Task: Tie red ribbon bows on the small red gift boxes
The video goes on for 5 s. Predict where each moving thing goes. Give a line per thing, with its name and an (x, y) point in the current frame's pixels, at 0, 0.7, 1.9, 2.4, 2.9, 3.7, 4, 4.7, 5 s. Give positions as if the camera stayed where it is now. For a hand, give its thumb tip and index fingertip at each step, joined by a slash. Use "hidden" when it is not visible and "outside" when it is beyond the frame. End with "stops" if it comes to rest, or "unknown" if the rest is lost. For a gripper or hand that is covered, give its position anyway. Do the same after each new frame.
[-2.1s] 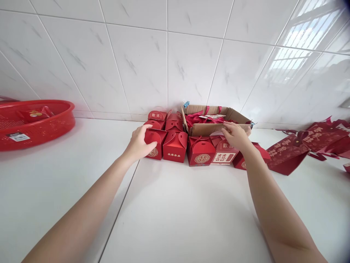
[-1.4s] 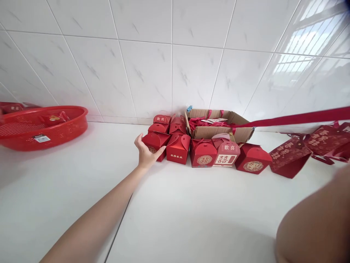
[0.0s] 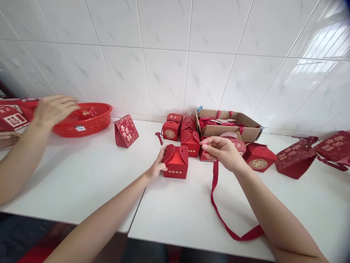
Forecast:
small red gift box with petal flaps: (176, 162) (185, 171) (188, 175) (186, 177) (186, 178) (185, 172) (186, 171) (192, 173) (191, 173)
long red satin ribbon: (221, 218) (218, 217) (221, 218) (218, 213) (217, 214) (209, 207) (205, 198) (214, 200) (214, 201)
left hand: (165, 167)/(170, 145) (177, 179)/(180, 151) (189, 164)/(188, 163) (191, 164)/(196, 166) (194, 162)/(197, 166) (192, 146)/(193, 150) (191, 144)/(189, 148) (182, 158)/(184, 152) (183, 159)/(184, 154)
right hand: (203, 146)/(202, 145) (193, 151)/(190, 144) (195, 156)/(190, 149) (196, 157)/(189, 148) (197, 157)/(189, 148) (197, 151)/(192, 152) (199, 150)/(196, 157) (190, 157)/(192, 165) (190, 158)/(191, 165)

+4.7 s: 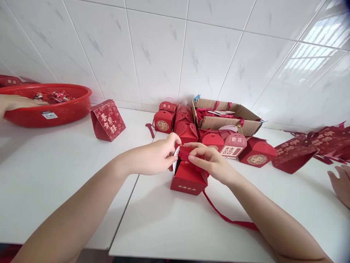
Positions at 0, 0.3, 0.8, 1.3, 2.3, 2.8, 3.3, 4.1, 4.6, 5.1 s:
small red gift box with petal flaps: (190, 176) (189, 176) (190, 175) (189, 176) hidden (175, 172) (165, 176) (178, 176) (174, 176) hidden
long red satin ribbon: (219, 213) (218, 212) (218, 211) (217, 211) hidden (189, 162) (182, 149) (168, 121) (172, 105) hidden
left hand: (178, 157)/(180, 150) (179, 159)/(181, 152) (181, 160)/(182, 152) (182, 158)/(173, 163) unknown

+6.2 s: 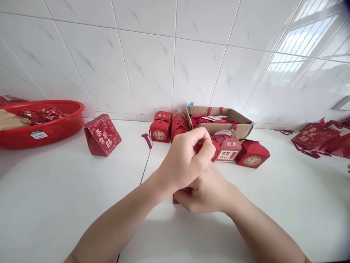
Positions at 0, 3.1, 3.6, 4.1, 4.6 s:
small red gift box with petal flaps: (177, 197) (189, 184) (181, 184) (181, 183) (191, 184)
long red satin ribbon: hidden (216, 198) (184, 162) (184, 162) (217, 194)
left hand: (210, 144)/(204, 155) (190, 131)/(191, 142) (194, 130)/(193, 142) (194, 131)/(193, 143) (175, 121)/(185, 123)

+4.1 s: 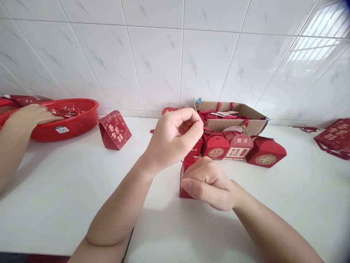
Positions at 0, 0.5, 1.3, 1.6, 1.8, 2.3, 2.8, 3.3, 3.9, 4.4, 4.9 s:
small red gift box with petal flaps: (187, 178) (198, 179) (198, 179) (196, 181) (196, 180) (198, 181) (200, 180) (201, 183) (198, 186) (195, 184) (198, 189)
long red satin ribbon: (191, 156) (225, 189) (189, 158) (188, 156) (188, 156) (192, 156) (203, 148) (202, 151) (197, 153) (194, 155) (204, 155)
left hand: (201, 125)/(200, 137) (182, 114)/(192, 117) (165, 101)/(173, 98) (163, 101)/(170, 94) (162, 101)/(168, 93) (177, 94)/(184, 86) (218, 86)/(214, 83) (210, 80)/(206, 85) (194, 77)/(193, 75) (189, 73)/(187, 72) (225, 81)/(220, 76)
right hand: (182, 189)/(209, 196) (232, 174)/(229, 162) (244, 168)/(236, 173) (241, 169)/(236, 169) (245, 166)/(238, 166) (250, 106)/(239, 119) (258, 94)/(250, 103) (260, 91)/(262, 104) (246, 98)/(248, 107) (258, 93)/(253, 107) (257, 95)/(247, 102)

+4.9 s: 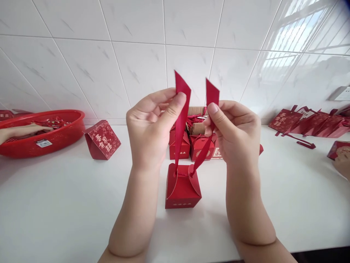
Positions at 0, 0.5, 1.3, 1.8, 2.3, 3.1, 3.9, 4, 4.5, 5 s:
long red satin ribbon: (177, 155) (202, 137) (198, 147) (187, 139) (188, 134) (180, 157) (181, 179) (181, 177) (185, 174) (185, 173)
left hand: (186, 95)/(181, 92) (210, 109)/(196, 105) (193, 129)/(200, 126) (188, 121)/(190, 127) (191, 123)/(198, 121) (125, 150)/(121, 150) (117, 182)/(112, 189) (118, 185)/(115, 191) (173, 179)/(165, 178) (168, 170)/(166, 176)
right hand: (213, 104)/(210, 109) (203, 108)/(193, 128) (202, 109)/(196, 116) (208, 113)/(201, 127) (208, 116)/(202, 135) (237, 151)/(240, 164) (246, 178)/(253, 193) (244, 176)/(241, 182) (193, 176)/(197, 175) (198, 171)/(204, 185)

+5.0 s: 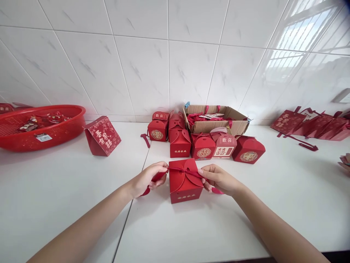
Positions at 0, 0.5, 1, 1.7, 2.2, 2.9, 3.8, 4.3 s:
small red gift box with petal flaps: (185, 181) (186, 186) (192, 197) (192, 197) (192, 197) (185, 185) (185, 179) (185, 179)
long red satin ribbon: (185, 171) (186, 180) (191, 186) (197, 179) (187, 171) (186, 156) (187, 160) (186, 160)
left hand: (168, 168)/(166, 174) (173, 175)/(158, 185) (179, 184)/(163, 191) (181, 183)/(169, 193) (181, 172)/(176, 175) (184, 142)/(176, 145) (185, 157)/(184, 151) (184, 156)/(183, 150)
right hand: (198, 170)/(204, 184) (202, 180)/(213, 191) (215, 174)/(217, 190) (198, 178)/(197, 179) (191, 171)/(191, 179) (183, 157)/(188, 170) (187, 158)/(187, 158) (188, 160)/(188, 166)

